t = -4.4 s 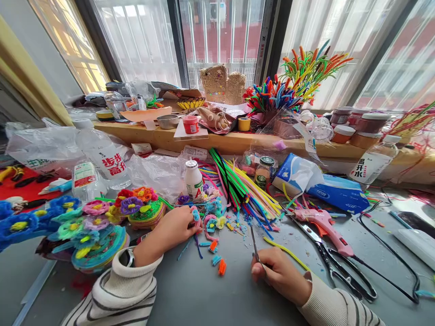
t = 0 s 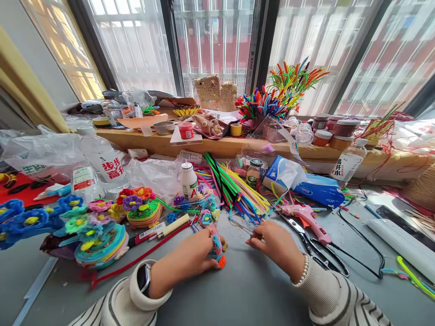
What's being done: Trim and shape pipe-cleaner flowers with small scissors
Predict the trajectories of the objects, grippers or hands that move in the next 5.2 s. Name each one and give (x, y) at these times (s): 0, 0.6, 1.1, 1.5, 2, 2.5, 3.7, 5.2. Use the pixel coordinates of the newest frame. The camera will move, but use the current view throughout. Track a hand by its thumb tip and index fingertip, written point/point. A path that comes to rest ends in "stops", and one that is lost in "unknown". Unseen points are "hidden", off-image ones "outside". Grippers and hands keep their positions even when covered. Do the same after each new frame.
small silver scissors: (247, 231) (258, 235) (262, 233) stops
pink and blue pipe-cleaner flower: (216, 242) (227, 237) (234, 230) (224, 225) (221, 223) (221, 222) (230, 242) (208, 214)
orange and blue pipe-cleaner scraps: (221, 261) (234, 242) (239, 238) (235, 239) (236, 240) (314, 181) hidden hidden
left hand: (220, 267)/(227, 248) (231, 248)/(237, 246) (240, 240)/(242, 239) (229, 245)/(230, 237) (233, 242)/(232, 227) (229, 232)/(234, 224) (238, 276)/(247, 235) (224, 216)/(223, 226)
right hand: (249, 240)/(254, 244) (271, 241)/(270, 238) (272, 239)/(270, 236) (238, 251)/(233, 238) (238, 243)/(234, 243) (313, 181)/(311, 178) (261, 206)/(260, 209) (228, 209)/(228, 210)

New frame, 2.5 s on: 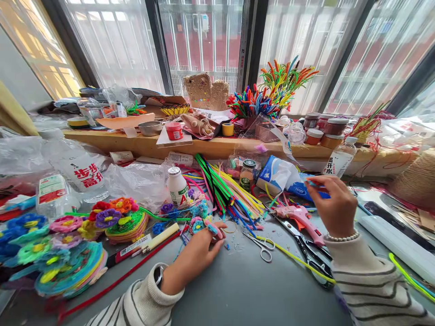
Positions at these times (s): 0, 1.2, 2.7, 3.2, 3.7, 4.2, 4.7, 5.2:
pink and blue pipe-cleaner flower: (214, 231) (224, 253) (199, 225) (198, 226) (197, 225) (189, 224) (241, 202) (241, 209)
bunch of yellow pipe cleaners: (242, 193) (242, 193) (242, 193) (242, 193) (242, 193) (242, 193) (235, 186) (240, 189)
left hand: (223, 242)/(228, 232) (234, 293)/(242, 245) (216, 226)/(216, 236) (216, 225)/(216, 234) (212, 222)/(214, 235) (199, 218)/(212, 233) (246, 209)/(247, 196) (246, 213)/(246, 199)
right hand: (309, 184)/(307, 181) (256, 212)/(255, 214) (221, 218)/(220, 219) (222, 230)/(223, 233) (297, 186)/(299, 183) (258, 199)/(257, 200) (251, 205)/(246, 203) (254, 205)/(249, 197)

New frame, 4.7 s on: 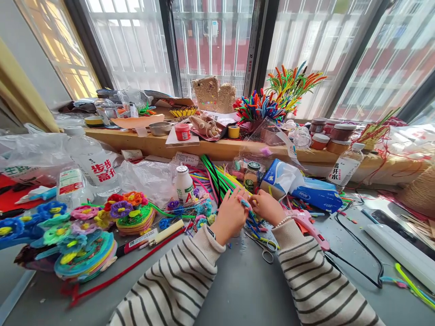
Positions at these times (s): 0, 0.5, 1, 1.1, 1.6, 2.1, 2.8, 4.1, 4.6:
pink and blue pipe-cleaner flower: (245, 203) (245, 209) (241, 212) (241, 212) (239, 213) (240, 215) (239, 216) (236, 207) (247, 220)
left hand: (249, 209)/(251, 196) (249, 214)/(249, 200) (249, 217)/(246, 206) (248, 218)/(246, 207) (242, 216)/(242, 205) (243, 217)/(244, 208) (244, 217)/(245, 208) (245, 211)/(245, 195) (250, 228)/(251, 201)
right hand: (255, 206)/(250, 204) (257, 206)/(253, 198) (258, 201)/(257, 198) (257, 200)/(255, 198) (254, 204)/(250, 204) (261, 196)/(256, 194) (248, 203)/(247, 196) (251, 200)/(248, 190) (257, 204)/(253, 193)

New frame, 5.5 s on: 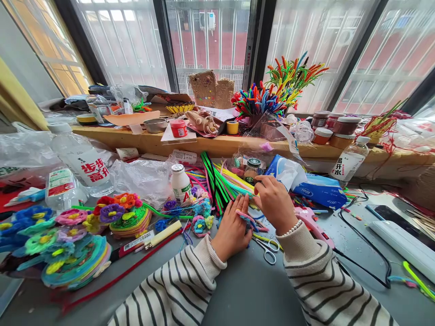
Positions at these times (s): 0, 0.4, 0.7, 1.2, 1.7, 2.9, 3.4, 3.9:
pair of teal pipe cleaners: (236, 188) (236, 188) (236, 188) (236, 188) (236, 188) (236, 188) (236, 188) (241, 196)
left hand: (251, 229)/(250, 198) (251, 229)/(250, 198) (251, 228)/(250, 198) (251, 229)/(250, 198) (250, 228)/(248, 197) (249, 227)/(256, 204) (247, 228)/(256, 204) (249, 229)/(248, 204)
right hand: (256, 194)/(254, 192) (260, 195)/(258, 191) (257, 195)/(257, 199) (256, 195)/(255, 196) (249, 196)/(249, 200) (256, 195)/(255, 198) (256, 197)/(254, 200) (259, 204)/(257, 209)

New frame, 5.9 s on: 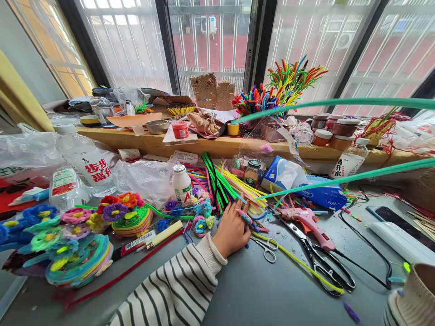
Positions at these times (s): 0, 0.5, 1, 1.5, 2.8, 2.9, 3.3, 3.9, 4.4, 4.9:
pink and blue pipe-cleaner flower: (245, 217) (247, 219) (220, 200) (232, 211) (239, 232) (236, 228) (229, 217) (228, 213) (225, 214) (223, 212)
pair of teal pipe cleaners: hidden hidden (336, 165) (291, 196) (250, 235) (248, 234) (236, 242) (228, 245) (230, 238) (233, 234)
left hand: (248, 227)/(251, 202) (248, 226)/(252, 208) (235, 202)/(241, 207) (236, 206)/(252, 226) (253, 250)/(255, 263) (252, 243)/(255, 257) (243, 221)/(246, 235) (238, 211)/(239, 228) (242, 215)/(245, 221) (237, 212)/(243, 216)

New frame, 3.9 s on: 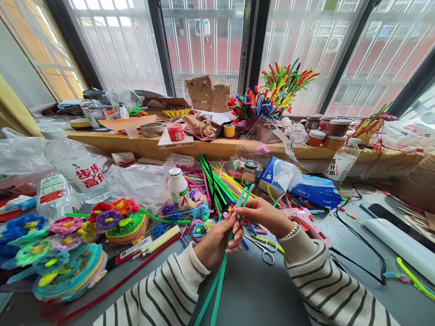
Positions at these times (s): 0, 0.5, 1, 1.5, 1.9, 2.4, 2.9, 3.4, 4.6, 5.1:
pink and blue pipe-cleaner flower: (226, 216) (223, 217) (220, 216) (219, 216) (220, 217) (233, 228) (234, 227) (233, 226) (223, 219) (221, 218)
pair of teal pipe cleaners: (227, 249) (228, 242) (231, 237) (230, 240) (229, 242) (241, 254) (243, 252) (242, 252) (233, 245) (233, 243)
bunch of yellow pipe cleaners: (239, 190) (239, 190) (241, 192) (245, 187) (245, 192) stops
left hand: (236, 213)/(237, 231) (240, 218)/(243, 223) (235, 215)/(241, 218) (234, 214)/(240, 217) (238, 218)/(241, 223) (249, 240)/(253, 247) (250, 239)/(255, 248) (250, 237)/(255, 248) (241, 223)/(245, 230) (242, 222)/(243, 224)
right hand: (236, 211)/(233, 214) (242, 198)/(239, 200) (244, 211)/(248, 199) (252, 197)/(252, 193) (250, 202)/(252, 194) (228, 218)/(228, 202) (231, 217)/(233, 199) (228, 223)/(226, 201) (233, 215)/(234, 199) (236, 201)/(235, 209)

